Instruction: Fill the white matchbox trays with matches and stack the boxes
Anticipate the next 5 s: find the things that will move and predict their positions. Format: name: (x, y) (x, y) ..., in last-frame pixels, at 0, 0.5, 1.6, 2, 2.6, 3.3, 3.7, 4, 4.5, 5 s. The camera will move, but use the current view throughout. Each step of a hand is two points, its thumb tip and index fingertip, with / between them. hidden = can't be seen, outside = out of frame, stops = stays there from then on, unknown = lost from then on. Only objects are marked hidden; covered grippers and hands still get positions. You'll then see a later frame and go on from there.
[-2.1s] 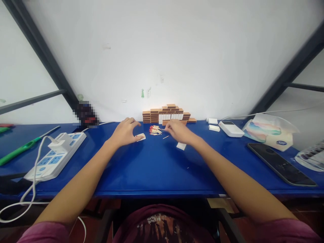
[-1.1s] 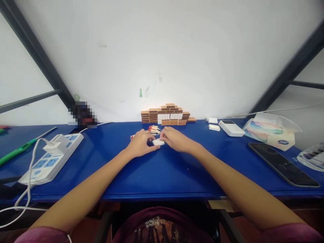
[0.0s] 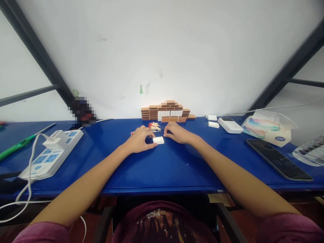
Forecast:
left hand: (157, 145)/(155, 140) (156, 143)/(154, 139) (151, 144)/(148, 140) (151, 144)/(149, 140) (153, 146)/(150, 142) stops
right hand: (164, 135)/(165, 136) (162, 127)/(160, 129) (154, 131)/(154, 132) (159, 136)/(161, 136) (167, 140)/(169, 140) (162, 138)/(163, 137) (162, 137)/(165, 138) (163, 137)/(164, 138) (162, 138)/(165, 140) (163, 140)/(165, 140)

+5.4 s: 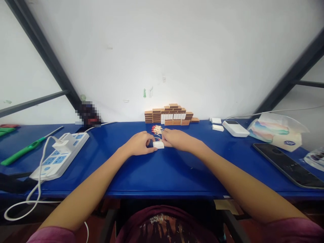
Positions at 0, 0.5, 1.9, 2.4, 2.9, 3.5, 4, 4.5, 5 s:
red-tipped matchstick: hidden hidden hidden hidden (157, 137) (157, 144) (157, 145) hidden hidden
right hand: (162, 142)/(165, 141) (160, 145)/(160, 143) (160, 147)/(163, 147) (159, 147)/(162, 150) (159, 137)/(160, 138) (159, 145)/(160, 146) (158, 147)/(160, 150) (164, 134)/(166, 135) (164, 134)/(166, 136)

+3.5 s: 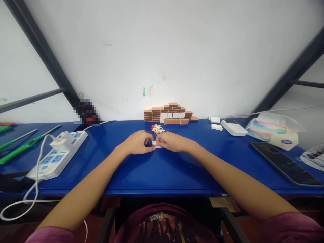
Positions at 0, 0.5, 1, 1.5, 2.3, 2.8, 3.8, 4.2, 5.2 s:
right hand: (158, 143)/(159, 145) (157, 146)/(159, 148) (163, 132)/(165, 134) (163, 133)/(165, 134) (156, 133)/(160, 134) (160, 133)/(162, 135) (161, 136)/(162, 139) (160, 133)/(162, 134) (164, 133)/(165, 134)

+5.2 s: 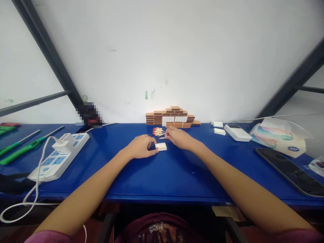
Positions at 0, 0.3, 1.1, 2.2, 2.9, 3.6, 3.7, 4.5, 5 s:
right hand: (166, 137)/(167, 138) (164, 141)/(166, 142) (166, 135)/(165, 134) (166, 136)/(167, 138) (164, 141)/(165, 143) (163, 143)/(164, 147) (163, 141)/(162, 143) (161, 141)/(169, 146) (161, 138)/(164, 139)

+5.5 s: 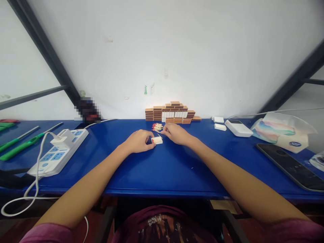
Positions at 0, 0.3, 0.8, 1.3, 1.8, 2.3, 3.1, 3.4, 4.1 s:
right hand: (162, 132)/(165, 134) (160, 135)/(165, 137) (161, 135)/(164, 138) (161, 132)/(163, 134) (160, 139)/(161, 140) (161, 132)/(162, 134) (162, 134)/(165, 136) (162, 139)/(164, 141) (164, 137)/(163, 138)

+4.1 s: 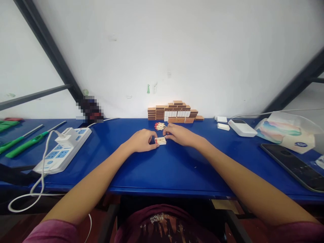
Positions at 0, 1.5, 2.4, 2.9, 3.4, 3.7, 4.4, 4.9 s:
red-tipped matchstick: hidden hidden (161, 132) (159, 139) hidden hidden hidden hidden
right hand: (166, 136)/(165, 137) (162, 130)/(162, 131) (164, 132)/(166, 135) (161, 138)/(163, 141) (164, 130)/(164, 131) (164, 129)/(165, 130) (163, 140)/(164, 142) (162, 127)/(162, 125)

